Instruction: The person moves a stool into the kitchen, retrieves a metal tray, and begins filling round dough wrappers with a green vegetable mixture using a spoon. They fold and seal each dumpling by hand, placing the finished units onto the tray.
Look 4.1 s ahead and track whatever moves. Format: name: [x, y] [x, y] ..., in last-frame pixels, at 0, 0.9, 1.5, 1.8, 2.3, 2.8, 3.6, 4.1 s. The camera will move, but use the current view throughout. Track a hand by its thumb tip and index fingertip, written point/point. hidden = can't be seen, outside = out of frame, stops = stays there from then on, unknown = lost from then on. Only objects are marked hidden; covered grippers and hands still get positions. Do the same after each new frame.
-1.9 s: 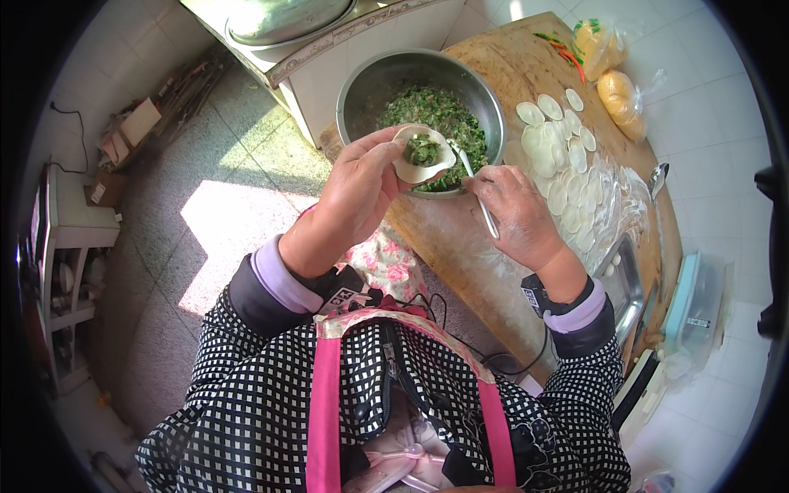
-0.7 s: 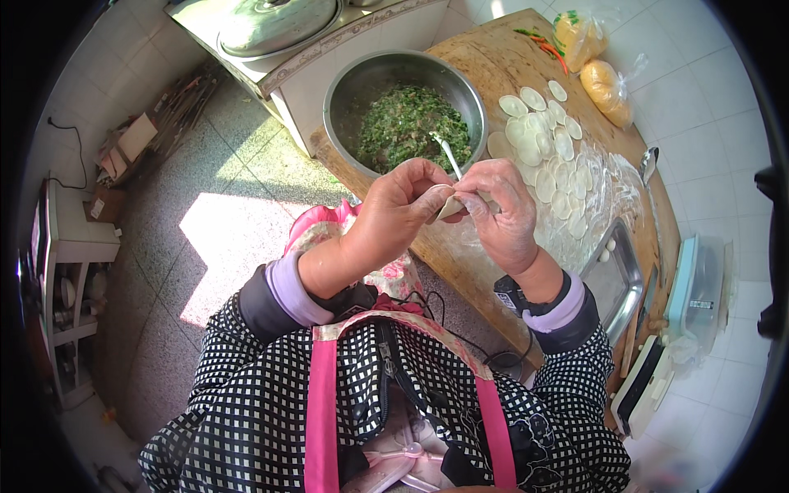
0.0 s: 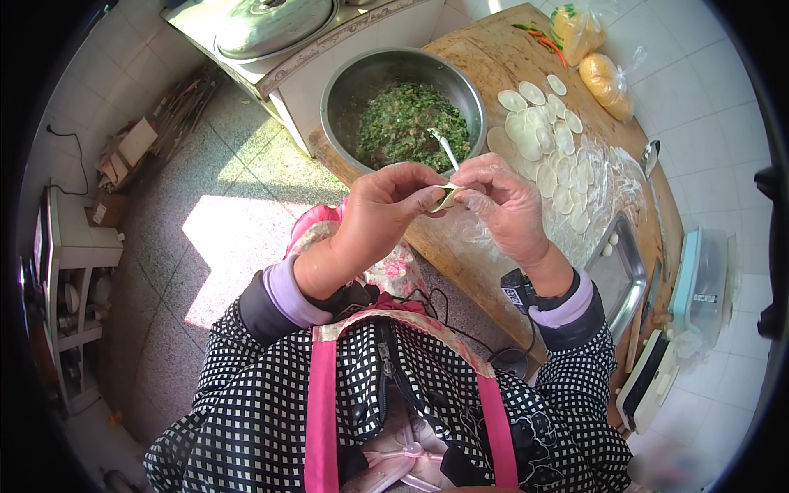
dumpling wrapper with green filling: [445, 197] [445, 183] [418, 196] [423, 199] [432, 202] [422, 217] [433, 223] [420, 243]
left hand: [439, 191]/[443, 185] [457, 188]/[464, 142] [403, 191]/[438, 173] [422, 196]/[442, 169] [419, 192]/[450, 194] [417, 183]/[437, 198] [423, 190]/[459, 199] [421, 207]/[448, 229]
right hand: [460, 197]/[455, 183] [446, 190]/[446, 181] [430, 199]/[426, 192] [426, 202]/[429, 196] [430, 195]/[450, 177] [418, 199]/[425, 199] [450, 209]/[435, 199] [432, 224]/[441, 218]

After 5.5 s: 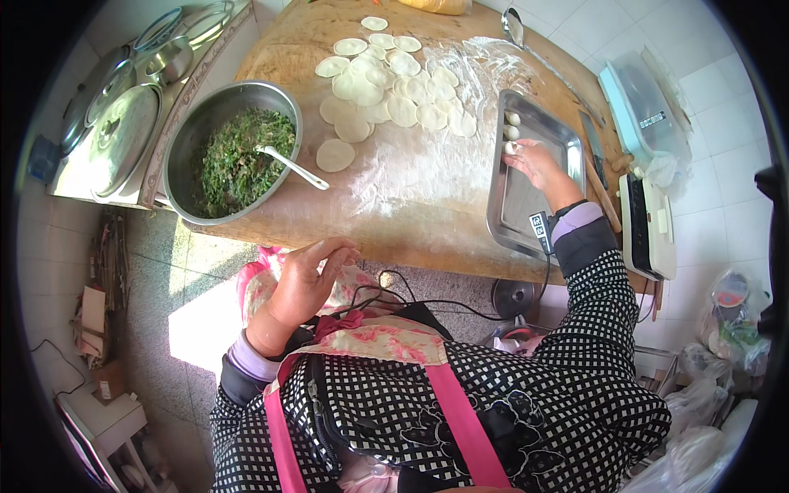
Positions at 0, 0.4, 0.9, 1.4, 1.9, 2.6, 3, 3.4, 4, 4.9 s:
white spoon: [293, 166] [293, 166] [293, 166] [293, 166] [293, 166] [293, 166] [296, 160] [278, 166] [275, 167] [255, 143]
round dough wrapper: [335, 155] [335, 155] [335, 155] [335, 155] [348, 165] [343, 211] [237, 268] [218, 273] [181, 273] [186, 189]
left hand: [346, 254]/[350, 247] [342, 245]/[346, 240] [328, 247]/[330, 238] [327, 242]/[331, 237] [337, 236]/[340, 232] [343, 204]/[365, 190] [234, 242]/[256, 229] [207, 260]/[223, 248] [173, 274]/[183, 258] [211, 188]/[212, 156]
right hand: [515, 148]/[514, 142] [532, 140]/[533, 131] [349, 153]/[340, 139] [364, 155]/[368, 143] [359, 162]/[363, 150] [380, 185]/[374, 176] [322, 186]/[304, 159] [302, 175]/[294, 167] [301, 166]/[289, 165] [287, 134]/[275, 138]

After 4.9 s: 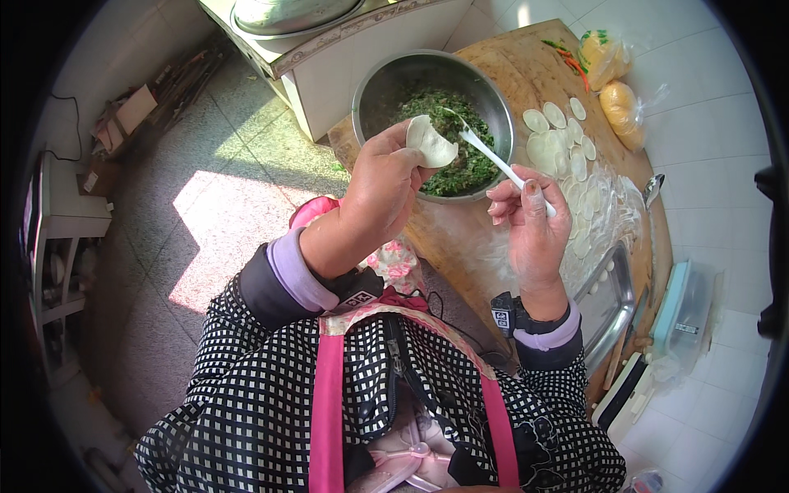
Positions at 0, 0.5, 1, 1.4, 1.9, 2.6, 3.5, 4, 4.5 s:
white spoon: [501, 164] [484, 178] [488, 179] stops
round dough wrapper: [430, 143] [446, 147] [452, 145] [453, 147] [460, 151] [540, 244] [518, 281] [531, 292] [533, 292]
left hand: [425, 150]/[440, 122] [432, 154]/[447, 126] [433, 157]/[445, 124] [435, 159]/[447, 122] [424, 155]/[438, 124] [453, 180]/[468, 172] [456, 228]/[466, 221] [465, 246]/[471, 238] [460, 246]/[466, 236]
right hand: [530, 186]/[512, 173] [500, 216]/[499, 201] [498, 217]/[497, 196] [498, 220]/[499, 203] [501, 206]/[500, 192] [472, 228]/[476, 216] [464, 242]/[471, 239] [471, 248]/[480, 244] [472, 261]/[483, 245]

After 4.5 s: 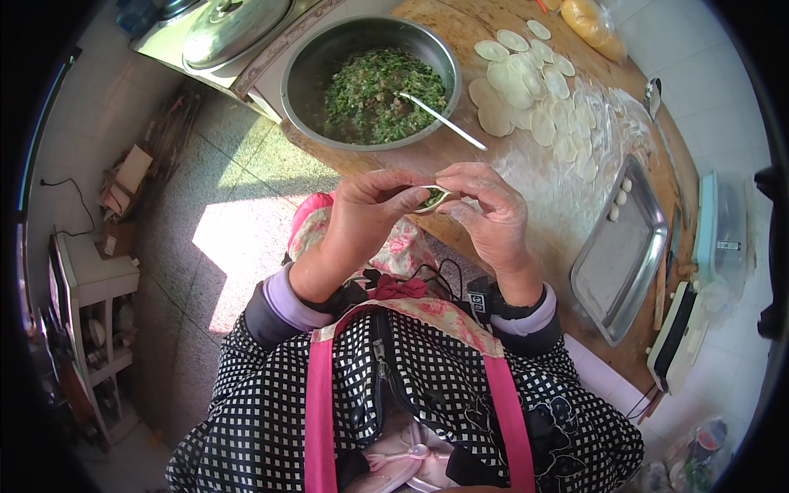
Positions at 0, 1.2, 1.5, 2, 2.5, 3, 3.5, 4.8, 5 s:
round dough wrapper: [430, 198] [448, 208] [423, 191] [432, 194] [442, 198] [445, 219] [447, 234] [487, 237] [546, 247]
left hand: [421, 194]/[426, 182] [459, 220]/[461, 163] [400, 170]/[444, 165] [421, 178]/[457, 167] [440, 188]/[455, 176] [440, 190]/[467, 207] [447, 195]/[468, 220] [507, 243]/[512, 200] [517, 263]/[524, 198]
right hand: [440, 207]/[443, 185] [446, 209]/[449, 204] [461, 193]/[461, 178] [444, 196]/[443, 195] [438, 196]/[440, 192] [448, 202]/[457, 195] [455, 212]/[463, 215] [497, 222]/[475, 206] [566, 241]/[547, 233]

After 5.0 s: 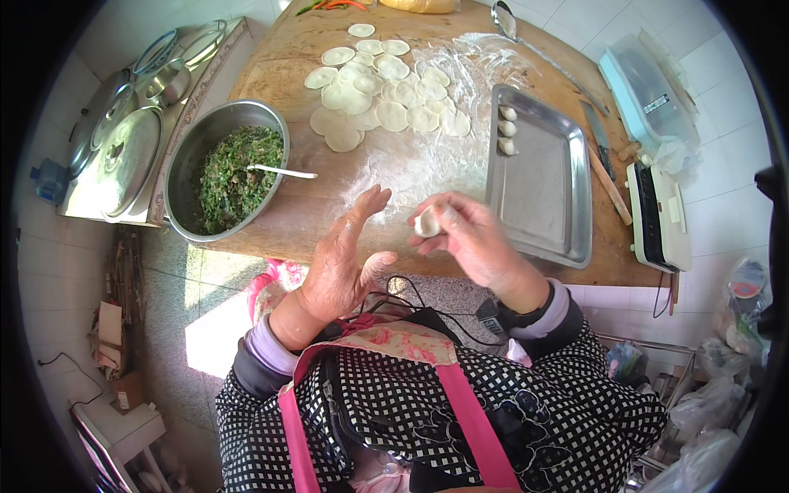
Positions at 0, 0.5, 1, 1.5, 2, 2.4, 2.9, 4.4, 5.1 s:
white spoon: [282, 171] [282, 171] [282, 171] [282, 171] [282, 171] [282, 171] [282, 171] [269, 195] [253, 145]
round dough wrapper: [428, 222] [505, 160] [498, 160] stops
round dough wrapper: [392, 116] [392, 116] [392, 116] [392, 116] [404, 121] [400, 124] [316, 226] [174, 264] [168, 217]
left hand: [393, 254]/[374, 194] [351, 248]/[351, 237] [339, 245]/[340, 238] [322, 248]/[323, 237] [323, 244]/[324, 237] [327, 245]/[327, 238] [326, 222]/[344, 215] [181, 267]/[185, 243] [204, 216]/[199, 182]
right hand: [444, 205]/[426, 208] [510, 153]/[505, 155] [516, 149]/[521, 157] [401, 116]/[397, 103] [415, 120]/[418, 108] [412, 115]/[418, 112] [353, 198]/[356, 197] [290, 190]/[282, 184] [275, 146]/[263, 145]

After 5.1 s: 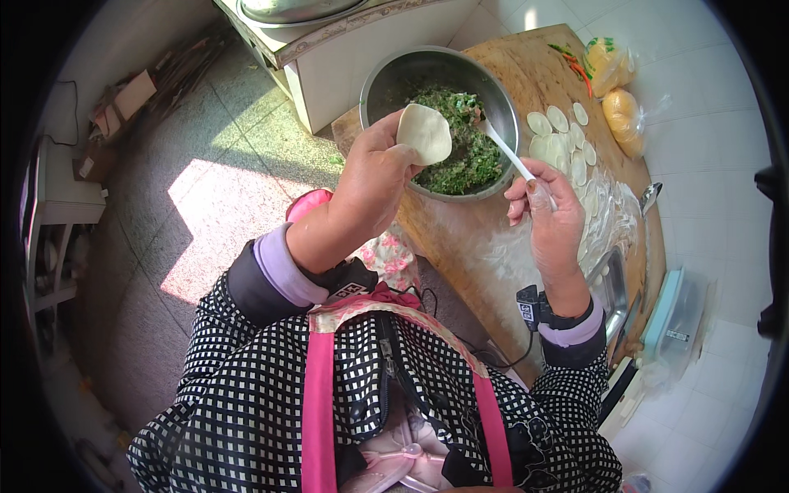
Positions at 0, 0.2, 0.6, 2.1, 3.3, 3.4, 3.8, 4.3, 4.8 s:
white spoon: [512, 155] [484, 156] [498, 166] [501, 181] stops
round dough wrapper: [424, 134] [446, 132] [448, 135] [452, 205] [453, 226] [453, 228] [465, 236] [449, 250] [456, 246]
left hand: [419, 153]/[435, 116] [442, 147]/[461, 117] [444, 149]/[458, 118] [450, 188]/[465, 185] [449, 220]/[454, 211] [452, 224]/[458, 212] [459, 251]/[470, 223] [475, 272]/[489, 212] [469, 255]/[481, 205]
right hand: [531, 182]/[518, 165] [502, 202]/[497, 171] [512, 215]/[507, 184] [462, 217]/[472, 213] [455, 233]/[465, 219] [456, 234]/[465, 224] [468, 237]/[472, 235] [467, 248]/[467, 244] [460, 247]/[466, 239]

